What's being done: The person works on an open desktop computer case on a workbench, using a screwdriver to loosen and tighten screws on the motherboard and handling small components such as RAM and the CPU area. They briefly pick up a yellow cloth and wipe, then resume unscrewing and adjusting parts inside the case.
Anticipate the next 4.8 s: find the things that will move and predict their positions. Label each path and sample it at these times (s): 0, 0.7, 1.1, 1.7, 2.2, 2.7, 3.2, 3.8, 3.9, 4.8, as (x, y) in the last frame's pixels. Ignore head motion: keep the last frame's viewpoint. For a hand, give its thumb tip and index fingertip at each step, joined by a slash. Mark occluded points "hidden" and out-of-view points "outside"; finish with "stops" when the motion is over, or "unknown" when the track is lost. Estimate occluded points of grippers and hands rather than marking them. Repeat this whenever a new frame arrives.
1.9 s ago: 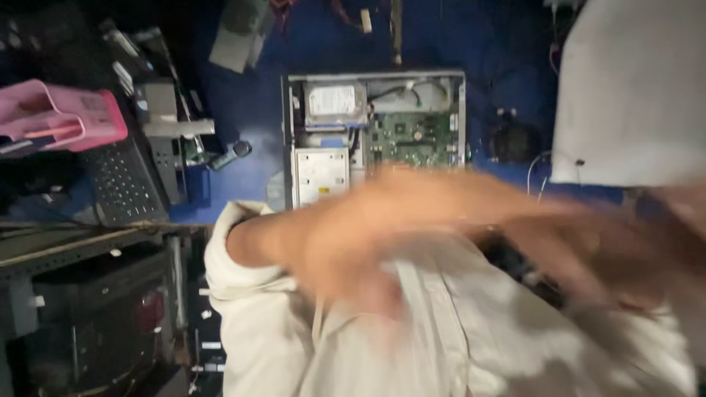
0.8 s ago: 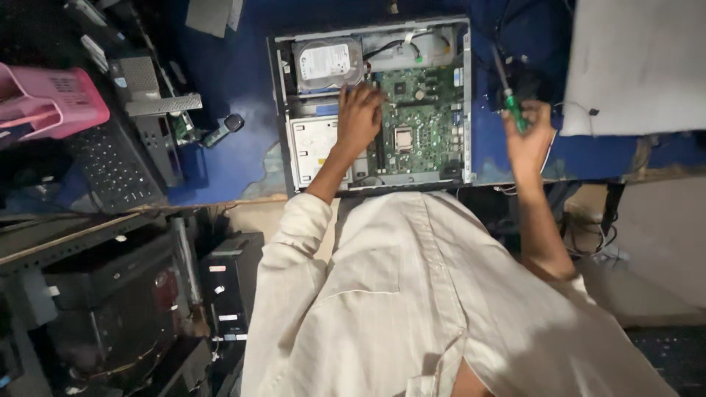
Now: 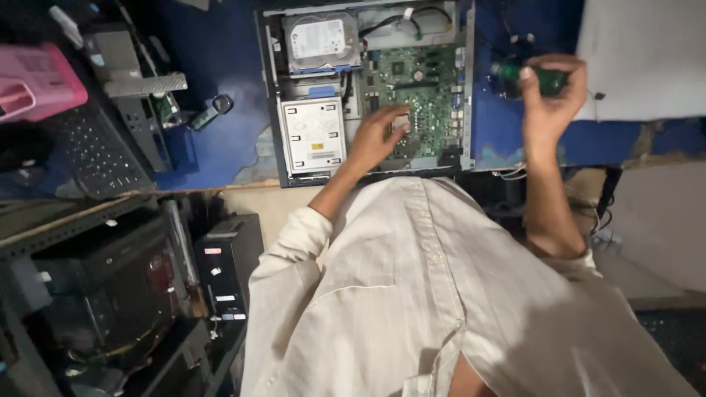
green-handled screwdriver: (521, 75) (352, 126) (334, 137) (338, 135) (341, 136) (342, 140) (342, 140) (347, 130) (351, 120) (438, 87)
left hand: (404, 125)/(406, 104) (355, 103)/(353, 84) (335, 113)/(329, 96) (339, 111)/(339, 99) (343, 114)/(345, 102) (344, 120)/(347, 109) (344, 120)/(347, 109) (342, 106)/(350, 101) (341, 95)/(351, 94) (494, 346)/(625, 323)
right hand: (517, 73)/(538, 68) (477, 67)/(477, 61) (494, 57)/(493, 51) (389, 94)/(383, 87) (386, 93)/(386, 84) (385, 85)/(384, 78) (383, 91)/(382, 86) (381, 89)/(384, 83) (381, 82)/(382, 73) (433, 98)/(442, 81)

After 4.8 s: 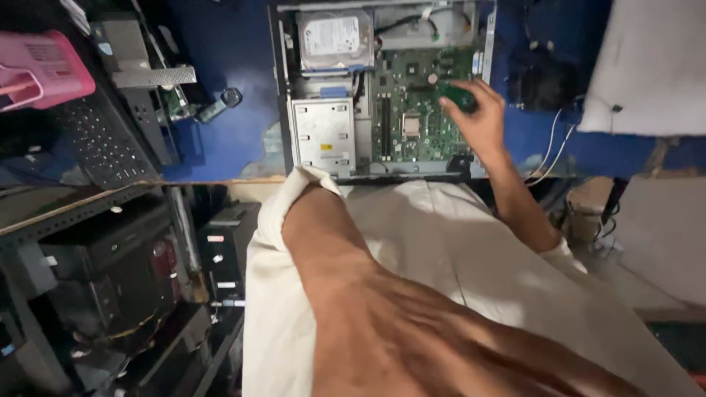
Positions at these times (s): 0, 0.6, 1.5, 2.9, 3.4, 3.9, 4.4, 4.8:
green-handled screwdriver: (448, 92) (426, 92) (423, 84) (446, 80) (448, 81) (439, 86) (420, 89) (417, 90)
left hand: (499, 396)/(629, 393) (430, 53)/(442, 26) (393, 86)/(394, 83) (391, 78)/(387, 83) (389, 77)/(384, 76) (391, 83)/(387, 80) stops
right hand: (443, 102)/(453, 85) (421, 101)/(429, 78) (427, 92)/(437, 71) (456, 88)/(470, 73) (458, 90)/(473, 74) (448, 95)/(460, 78) (423, 97)/(433, 76) (422, 100)/(433, 77)

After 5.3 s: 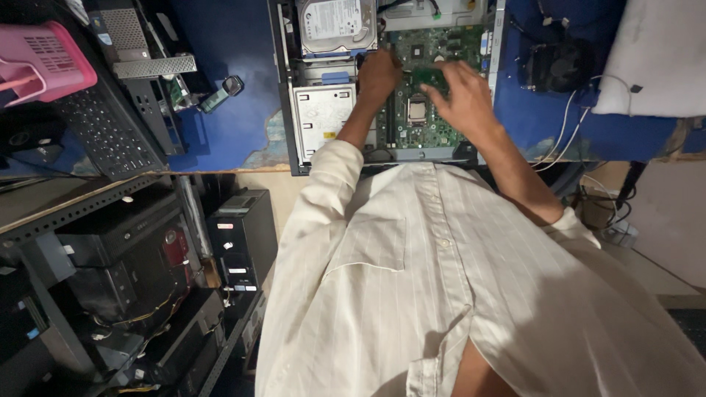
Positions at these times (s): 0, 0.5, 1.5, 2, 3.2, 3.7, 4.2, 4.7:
green-handled screwdriver: (419, 76) (416, 73) (402, 60) (407, 52) (401, 59) (403, 57) stops
right hand: (424, 86)/(435, 66) (416, 83)/(430, 65) (421, 81)/(399, 55) (405, 56)/(420, 34) (407, 71)/(403, 40) (402, 65)/(416, 40) (399, 53)/(416, 32) (400, 60)/(414, 41)

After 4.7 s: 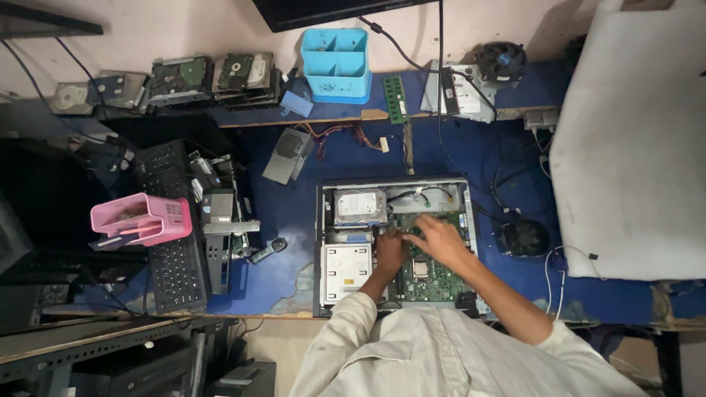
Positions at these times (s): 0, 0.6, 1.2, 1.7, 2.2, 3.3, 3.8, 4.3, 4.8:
green-handled screwdriver: (408, 233) (410, 232) (407, 232) (408, 233) (403, 233) (407, 231) (405, 234) (497, 237) (508, 254)
left hand: (408, 239)/(408, 235) (408, 241)/(409, 234) (408, 240)/(408, 233) (409, 239)/(409, 232) (411, 241)/(409, 232) (407, 239)/(409, 232) (410, 239)/(409, 230) (406, 272)/(407, 246) (413, 271)/(413, 249)
right hand: (408, 237)/(417, 226) (417, 233)/(419, 227) (414, 238)/(409, 225) (418, 239)/(409, 229) (407, 244)/(401, 230) (425, 240)/(410, 227) (412, 238)/(405, 225) (521, 225)/(525, 211) (495, 255)/(501, 247)

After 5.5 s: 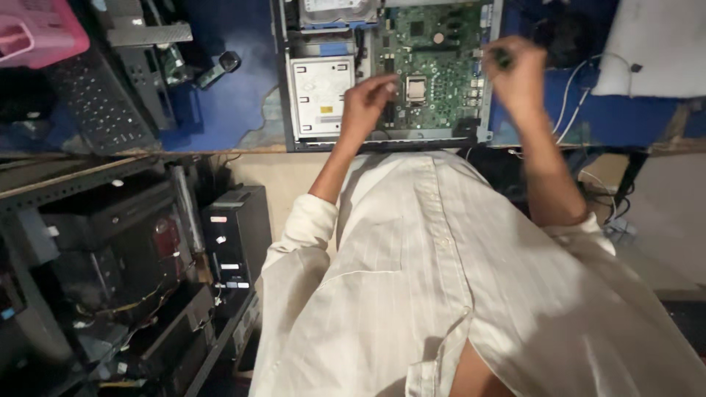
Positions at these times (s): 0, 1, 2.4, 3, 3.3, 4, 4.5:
green-handled screwdriver: (500, 57) (489, 87) (482, 98) (437, 116) (435, 114) (432, 121) (428, 125)
left hand: (393, 85)/(397, 73) (403, 123)/(400, 119) (400, 119)/(400, 117) (395, 121)/(397, 113) (395, 115)/(398, 107) stops
right hand: (483, 52)/(484, 42) (464, 84)/(470, 66) (457, 99)/(466, 102) (420, 121)/(428, 121) (423, 119)/(426, 114) (426, 125)/(428, 116) (431, 134)/(428, 120)

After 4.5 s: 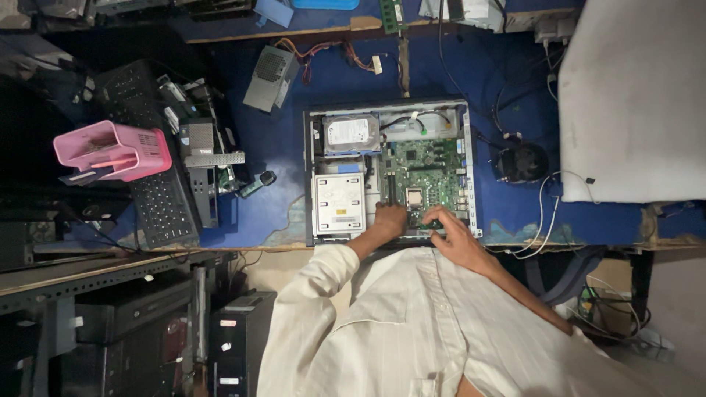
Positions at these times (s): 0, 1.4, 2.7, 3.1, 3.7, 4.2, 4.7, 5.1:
green-handled screwdriver: (429, 226) (427, 226) (462, 202) (466, 196) (452, 189) (451, 184) (444, 180) (438, 184)
left hand: (400, 224)/(401, 216) (403, 224)/(402, 215) (405, 240)/(405, 237) (396, 245)/(397, 240) (397, 235)/(396, 232) (400, 233)/(400, 227) stops
right hand: (432, 233)/(428, 222) (436, 235)/(434, 222) (475, 210)/(482, 194) (479, 204)/(487, 189) (462, 195)/(466, 180) (458, 191)/(465, 173) (449, 186)/(455, 167) (444, 189)/(449, 171)

